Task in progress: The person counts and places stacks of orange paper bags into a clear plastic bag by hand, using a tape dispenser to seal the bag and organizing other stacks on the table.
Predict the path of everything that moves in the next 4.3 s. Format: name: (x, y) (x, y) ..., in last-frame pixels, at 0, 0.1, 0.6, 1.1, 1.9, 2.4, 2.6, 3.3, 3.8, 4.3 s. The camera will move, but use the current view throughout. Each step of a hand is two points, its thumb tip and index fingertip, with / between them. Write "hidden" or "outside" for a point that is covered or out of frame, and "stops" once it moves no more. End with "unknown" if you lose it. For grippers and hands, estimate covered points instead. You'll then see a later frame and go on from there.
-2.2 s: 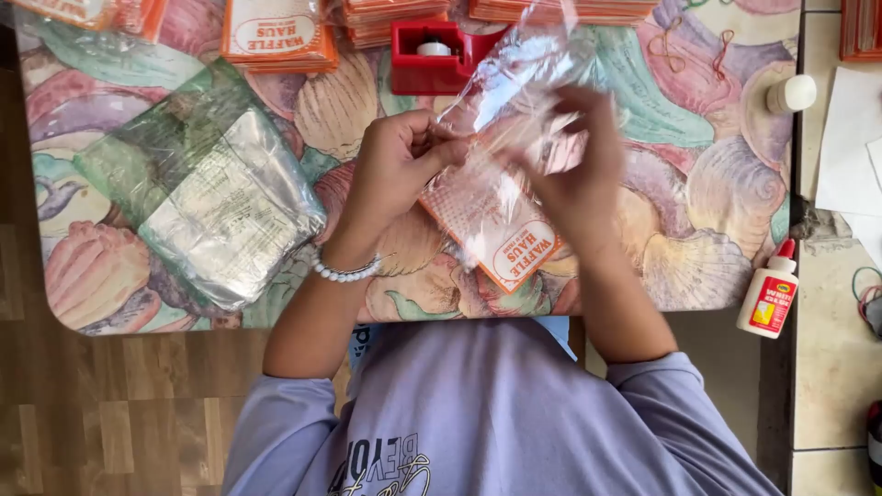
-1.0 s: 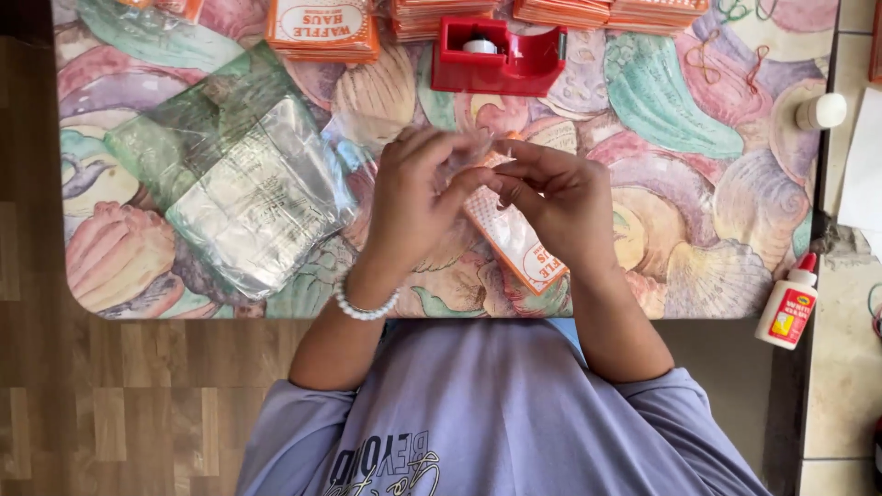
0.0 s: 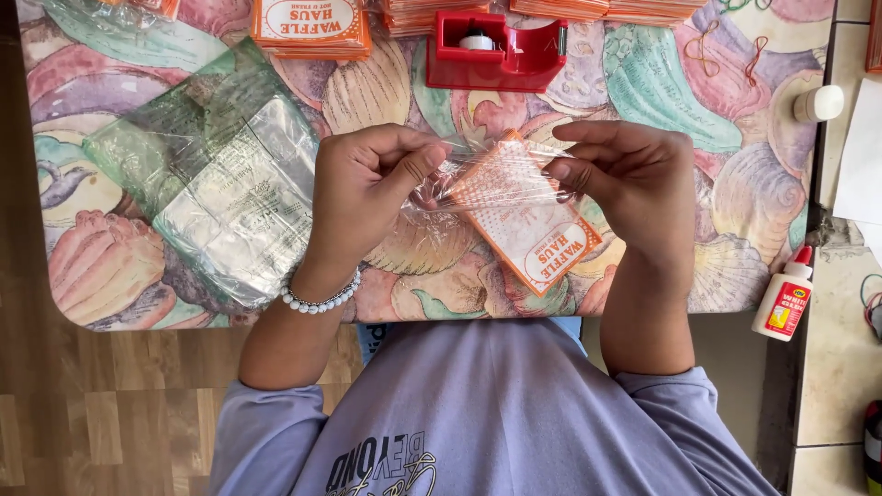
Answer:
stack of orange paper bags: (524, 214) (524, 214) (524, 214) (524, 214) (524, 214) (531, 209) (532, 210) (728, 191) (563, 154) (568, 158)
clear plastic bag: (482, 182) (481, 182) (458, 212) (444, 268) (437, 302) (416, 264) (413, 263) (483, 289) (471, 273) (473, 241)
left hand: (438, 150)/(441, 145) (442, 155)/(430, 160) (416, 238)/(376, 231) (436, 251)/(459, 227) (404, 325)/(401, 336) (493, 241)/(467, 219) (491, 245)/(471, 217) (513, 323)/(541, 313) (497, 302)/(506, 292) (497, 207)/(493, 186)
right hand: (553, 172)/(563, 136) (549, 173)/(553, 136) (544, 200)/(542, 205) (568, 202)/(564, 208) (550, 209)/(580, 159) (537, 216)/(546, 178) (539, 217)/(545, 178) (758, 257)/(734, 178) (570, 171)/(537, 146) (555, 170)/(557, 138)

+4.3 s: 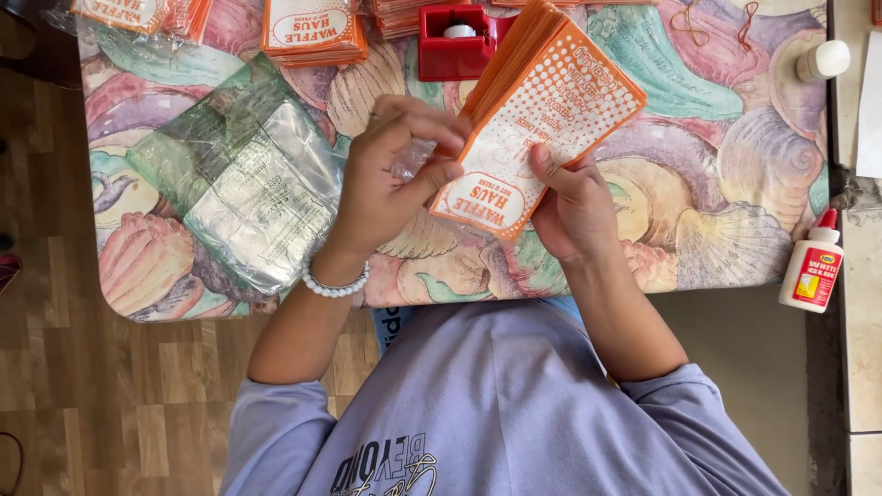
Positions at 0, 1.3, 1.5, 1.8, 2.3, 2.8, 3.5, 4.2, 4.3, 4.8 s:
stack of orange paper bags: (537, 121) (478, 72) (434, 55) (419, 59) (423, 68) (459, 81) (468, 118) (459, 207) (458, 211) (465, 226)
clear plastic bag: (448, 200) (462, 164) (445, 158) (444, 160) (453, 160) (461, 135) (468, 158) (464, 240) (465, 239) (466, 246)
left hand: (467, 166)/(461, 145) (458, 137)/(446, 74) (428, 116)/(411, 70) (411, 115)/(403, 73) (423, 144)/(421, 116) (447, 127)/(438, 97) (448, 166)/(362, 70) (437, 291)/(382, 234) (432, 285)/(383, 239) (436, 281)/(409, 232)
right hand: (534, 139)/(536, 111) (515, 87)/(510, 40) (558, 202)/(534, 124) (532, 203)/(539, 200) (572, 197)/(566, 195) (536, 55)/(544, 65) (584, 121)/(586, 129) (550, 224)/(545, 226) (578, 206)/(579, 212) (542, 246)/(532, 222)

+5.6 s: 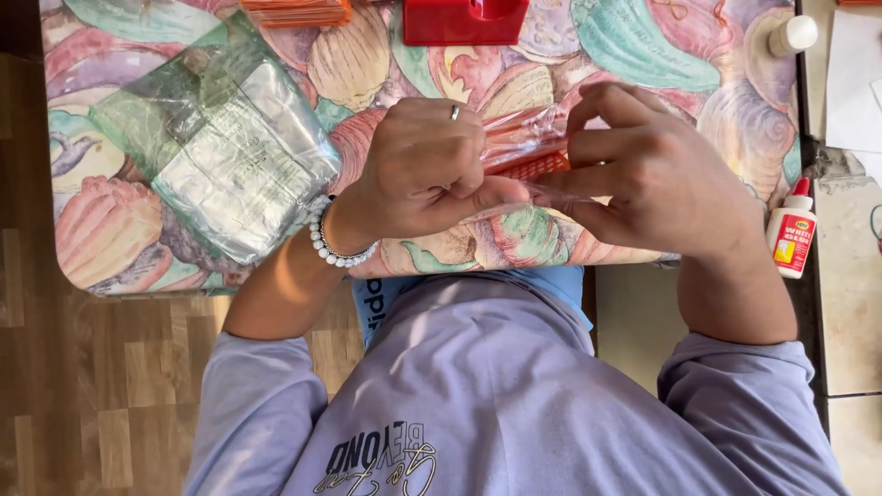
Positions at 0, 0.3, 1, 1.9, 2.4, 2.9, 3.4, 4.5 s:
stack of orange paper bags: (521, 149) (515, 169) (516, 161) (528, 94) (511, 86) (506, 99) (499, 116) (473, 80)
clear plastic bag: (521, 158) (517, 169) (523, 160) (541, 71) (511, 66) (511, 67) (505, 78) (465, 53)
left hand: (524, 199)/(452, 189) (530, 201)/(445, 159) (503, 191)/(452, 183) (518, 49)/(492, 63) (468, 127)/(417, 13) (483, 47)/(485, 44) (459, 39)/(471, 42) outside
right hand: (538, 192)/(540, 191) (579, 158)/(546, 154) (583, 202)/(602, 168) (679, 106)/outside (556, 120)/(579, 14) (576, 53)/(568, 47) (611, 28)/(593, 33) outside

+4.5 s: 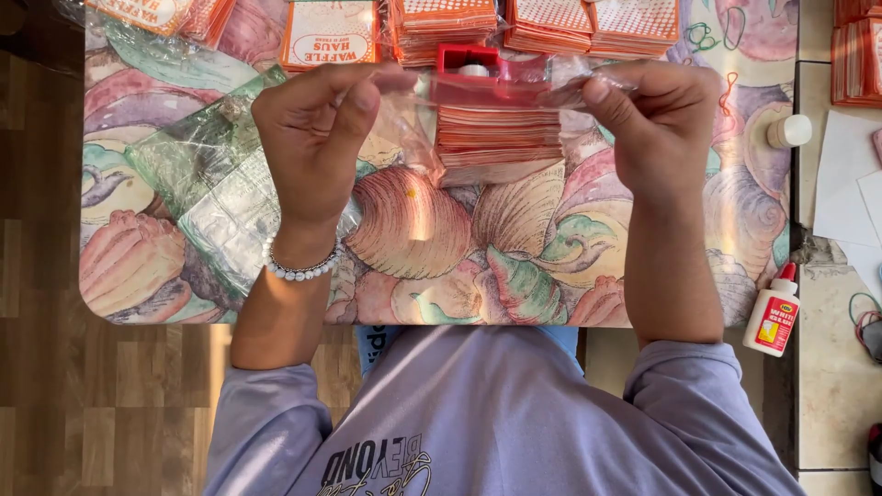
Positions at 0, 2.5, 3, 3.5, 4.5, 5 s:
stack of orange paper bags: (499, 141) outside stops
clear plastic bag: (493, 113) (446, 0) stops
stack of orange paper bags: (859, 62) (859, 62) outside outside (563, 107) (466, 184)
rubber band: hidden hidden outside outside (546, 140) (492, 168)
left hand: (375, 88)/(396, 71) outside unknown

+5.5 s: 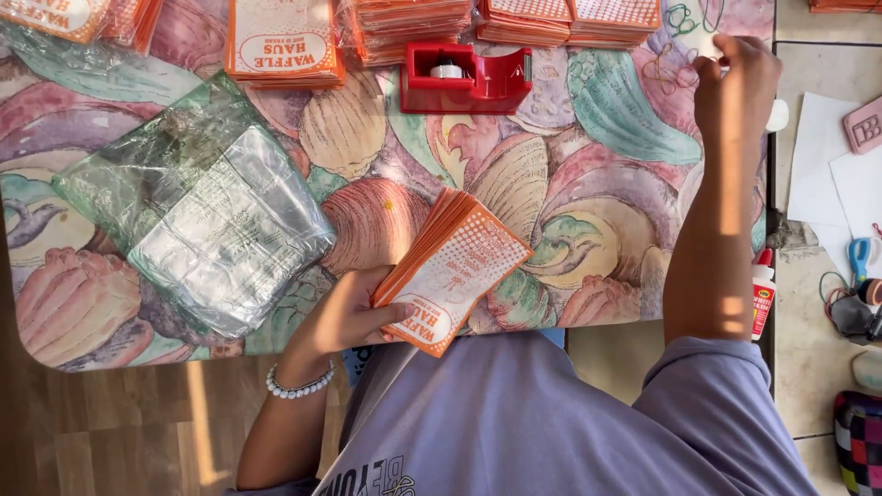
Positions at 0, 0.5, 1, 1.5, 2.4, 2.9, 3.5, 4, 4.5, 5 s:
stack of orange paper bags: (452, 271) (428, 233) (435, 228) (472, 229) (468, 227) stops
rubber band: (706, 58) (669, 70) stops
left hand: (413, 309)/(411, 304) (376, 274)/(384, 240) (406, 242)/(378, 223) (472, 322)/(480, 183) (432, 282)/(455, 172) (431, 270)/(453, 169) (373, 229)/(372, 201) (471, 217)/(454, 160) (455, 210)/(443, 157) (454, 211)/(437, 159)
right hand: (700, 55)/(708, 40) (468, 234)/(454, 180) (489, 228)/(481, 182) (513, 219)/(520, 158) (505, 272)/(462, 166) (495, 266)/(454, 155) (548, 199)/(565, 162) (478, 195)/(485, 136) (470, 193)/(473, 141) (488, 187)/(487, 134)

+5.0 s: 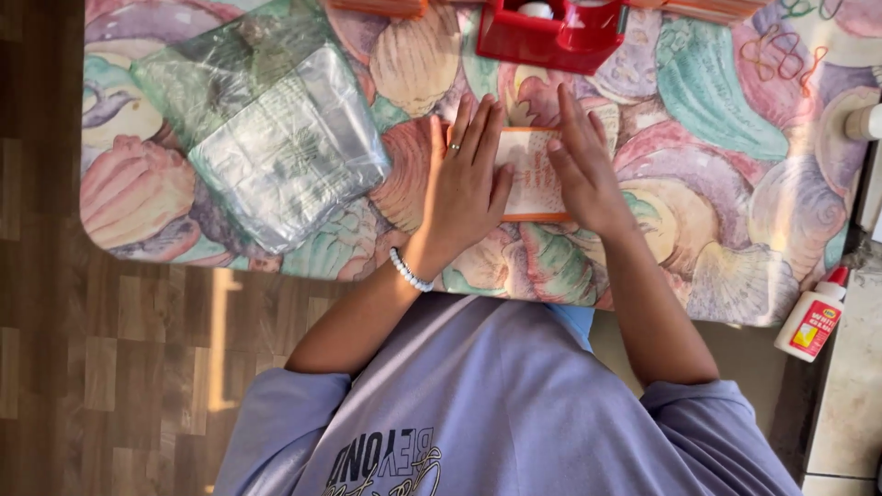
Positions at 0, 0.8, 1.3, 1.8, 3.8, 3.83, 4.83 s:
green pack of plastic bags: (265, 124) (271, 135) (260, 152) (268, 145) (220, 159) stops
clear plastic bag: hidden hidden (283, 191) (237, 236) (499, 269) (502, 286) (446, 327)
left hand: (509, 167)/(503, 107) (272, 249)/(217, 213) (298, 233)/(247, 207) (298, 225)/(266, 208) (435, 274)/(399, 207) (476, 264)/(456, 230) (431, 249)/(426, 268)
right hand: (551, 143)/(560, 88) (329, 235)/(318, 202) (306, 203)/(306, 209) (279, 231)/(269, 234) (570, 214)/(567, 125) (560, 239)/(556, 153) (493, 286)/(493, 283)

